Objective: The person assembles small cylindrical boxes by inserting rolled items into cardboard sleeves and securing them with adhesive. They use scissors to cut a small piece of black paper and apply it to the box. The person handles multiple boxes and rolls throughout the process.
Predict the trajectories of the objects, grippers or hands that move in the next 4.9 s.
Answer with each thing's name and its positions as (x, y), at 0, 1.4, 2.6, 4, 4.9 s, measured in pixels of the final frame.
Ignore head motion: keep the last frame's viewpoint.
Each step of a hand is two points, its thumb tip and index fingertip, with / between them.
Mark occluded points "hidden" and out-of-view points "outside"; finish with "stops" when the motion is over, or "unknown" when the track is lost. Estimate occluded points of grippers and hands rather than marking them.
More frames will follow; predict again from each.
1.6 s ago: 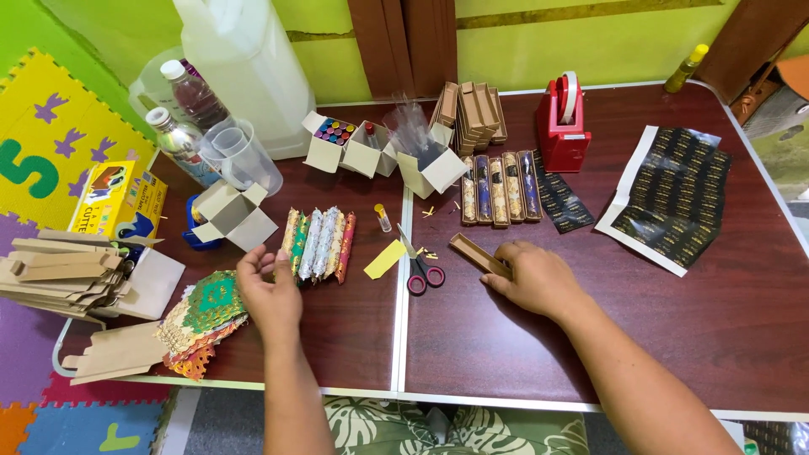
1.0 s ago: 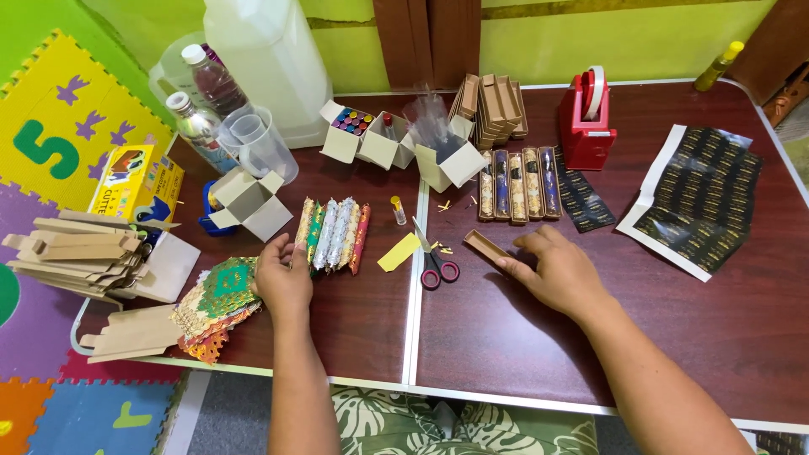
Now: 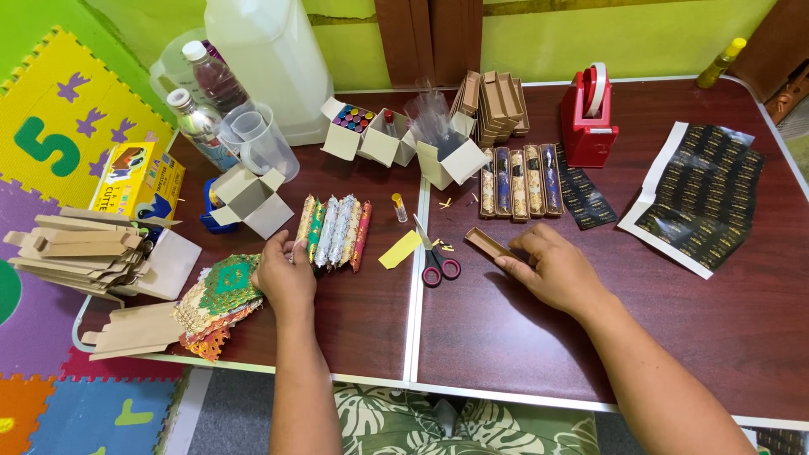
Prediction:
narrow brown cardboard tray: (497, 252) (520, 264) (507, 257) stops
cream and gold fabric roll: (305, 225) (513, 246) (507, 250) stops
left hand: (303, 243)/(287, 236) (496, 252)/(496, 219) (470, 260)/(478, 201) (470, 261)/(477, 204) (469, 261)/(481, 211)
right hand: (502, 263)/(512, 247) (521, 255)/(522, 241) (515, 255)/(515, 245) (517, 264)/(518, 254) (513, 270)/(504, 260)

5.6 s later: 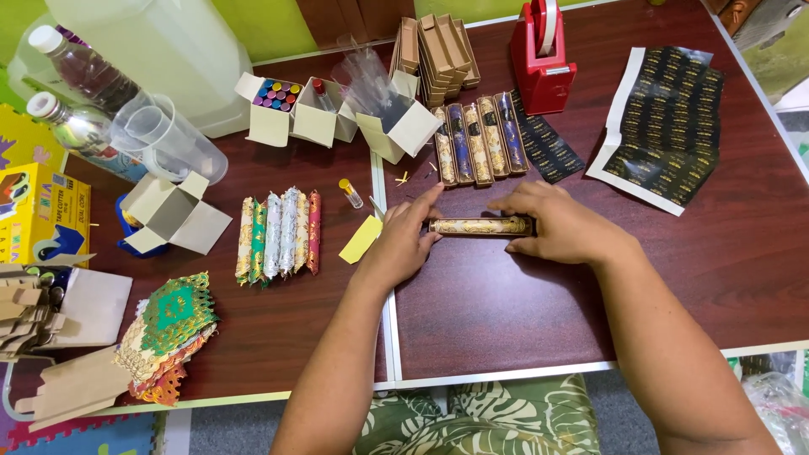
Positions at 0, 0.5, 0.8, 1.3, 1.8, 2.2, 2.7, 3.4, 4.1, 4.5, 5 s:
left hand: (436, 240)/(439, 185) (435, 242)/(442, 207) stops
right hand: (509, 246)/(490, 208) (507, 243)/(505, 224) (507, 241)/(511, 221) (504, 242)/(508, 220) (513, 243)/(508, 218) (490, 247)/(480, 226) (485, 243)/(480, 233) (485, 243)/(479, 235) (484, 244)/(479, 234) (482, 244)/(477, 231) (474, 250)/(469, 225)

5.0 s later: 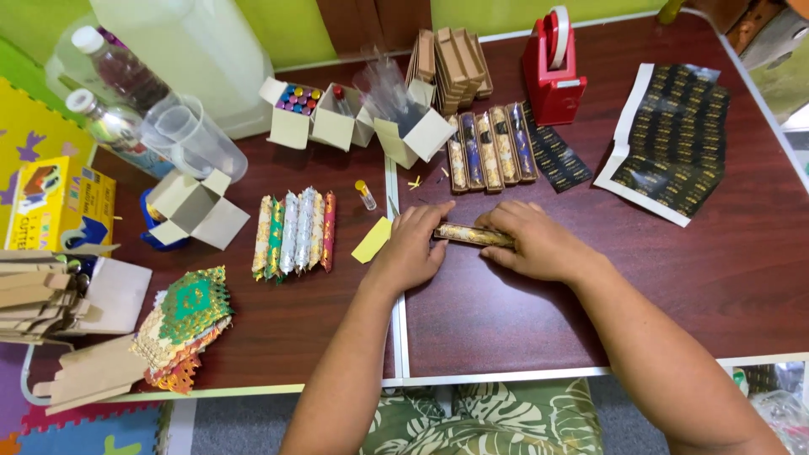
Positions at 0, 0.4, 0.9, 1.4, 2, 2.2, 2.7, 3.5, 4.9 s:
black and red scissors: (393, 210) (393, 210) (393, 210) (393, 210) (393, 210) (410, 241) (414, 245) (432, 289) (508, 230)
black label strip with yellow backing: (370, 240) (370, 240) (370, 240) (382, 240) (389, 241) (388, 242) (383, 232) (381, 242) (446, 252)
left hand: (443, 247)/(451, 211) (437, 248)/(453, 206) (395, 232)/(404, 201) (383, 253)/(371, 234) (389, 248)/(376, 238) (390, 248)/(375, 231) (389, 228)/(396, 227) (381, 235)/(394, 233) (435, 290)/(447, 260)
right hand: (483, 253)/(479, 229) (492, 233)/(493, 214) (531, 200)/(527, 195) (497, 249)/(493, 246) (424, 302)/(430, 288) (419, 292)/(432, 284) (410, 272)/(424, 257) (464, 299)/(460, 291) (471, 265)/(487, 220)

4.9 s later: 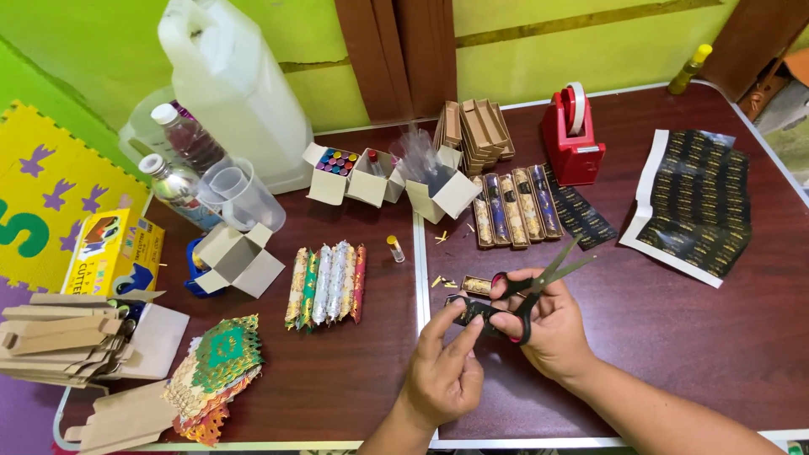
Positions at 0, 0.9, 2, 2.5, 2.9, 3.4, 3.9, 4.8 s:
black and red scissors: (532, 288) (478, 365) (467, 349) stops
black label strip with yellow backing: (477, 313) (414, 318) (449, 332) (449, 333) (447, 335) (447, 338) (449, 341) (434, 342)
left hand: (462, 349)/(475, 319) (419, 322)/(425, 325) (448, 328)/(444, 339) (446, 330)/(444, 338) stops
right hand: (498, 324)/(512, 280) (465, 399)/(460, 348) (461, 390)/(450, 343) (462, 391)/(452, 351) (462, 391)/(454, 351) (462, 392)/(456, 353) (462, 390)/(455, 354) (460, 385)/(462, 361)

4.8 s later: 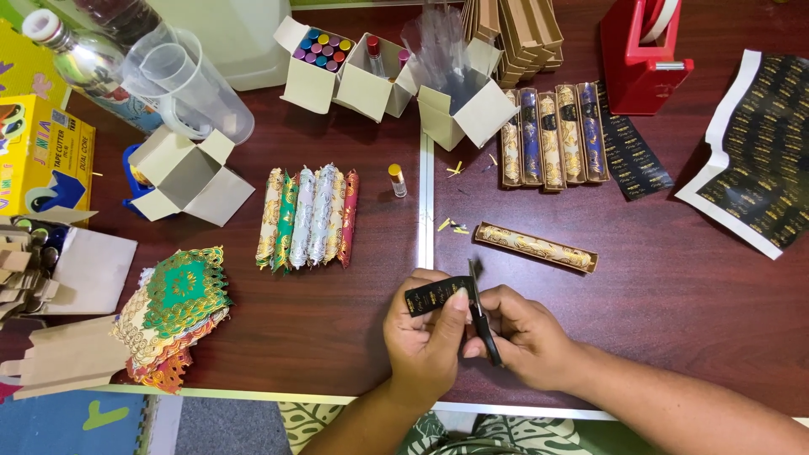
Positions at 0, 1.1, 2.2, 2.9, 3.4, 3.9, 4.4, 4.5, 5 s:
black and red scissors: (480, 315) (536, 284) (510, 295) (504, 297) (500, 298) (478, 297) stops
black label strip with yellow backing: (437, 294) (367, 256) stops
small black label piece: (477, 267) hidden (452, 278) (450, 275) (455, 277) (439, 266) (444, 271) (447, 273) (452, 272)
left hand: (461, 298)/(456, 303) (457, 280)/(470, 265) (458, 285)/(440, 275) (455, 286)/(441, 277) (461, 286)/(450, 284) (433, 263)/(431, 251) (438, 268)/(420, 255) (441, 271)/(424, 256) (444, 273)/(429, 260)
right hand: (468, 350)/(472, 322) (504, 315)/(516, 268) (488, 325)/(491, 277) (483, 327)/(487, 280) (481, 330)/(485, 281) (468, 337)/(467, 296) (467, 345)/(463, 302) (468, 345)/(463, 302) (468, 338)/(465, 302)

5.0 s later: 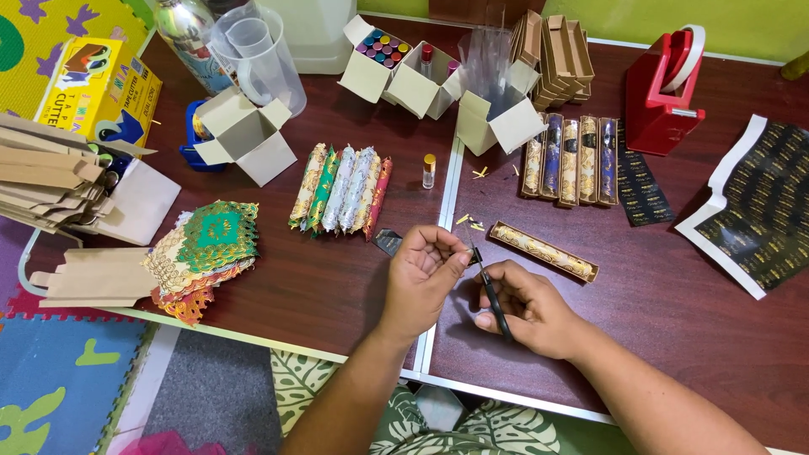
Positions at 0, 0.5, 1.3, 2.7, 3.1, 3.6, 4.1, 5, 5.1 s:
small black label piece: (473, 255) (471, 256) (470, 254) (444, 238) (456, 243) (464, 250) stops
left hand: (467, 253)/(454, 240) (465, 253)/(452, 240) (463, 251)/(449, 240) (444, 240)/(439, 226) (456, 247)/(451, 238) (465, 256)/(461, 246) stops

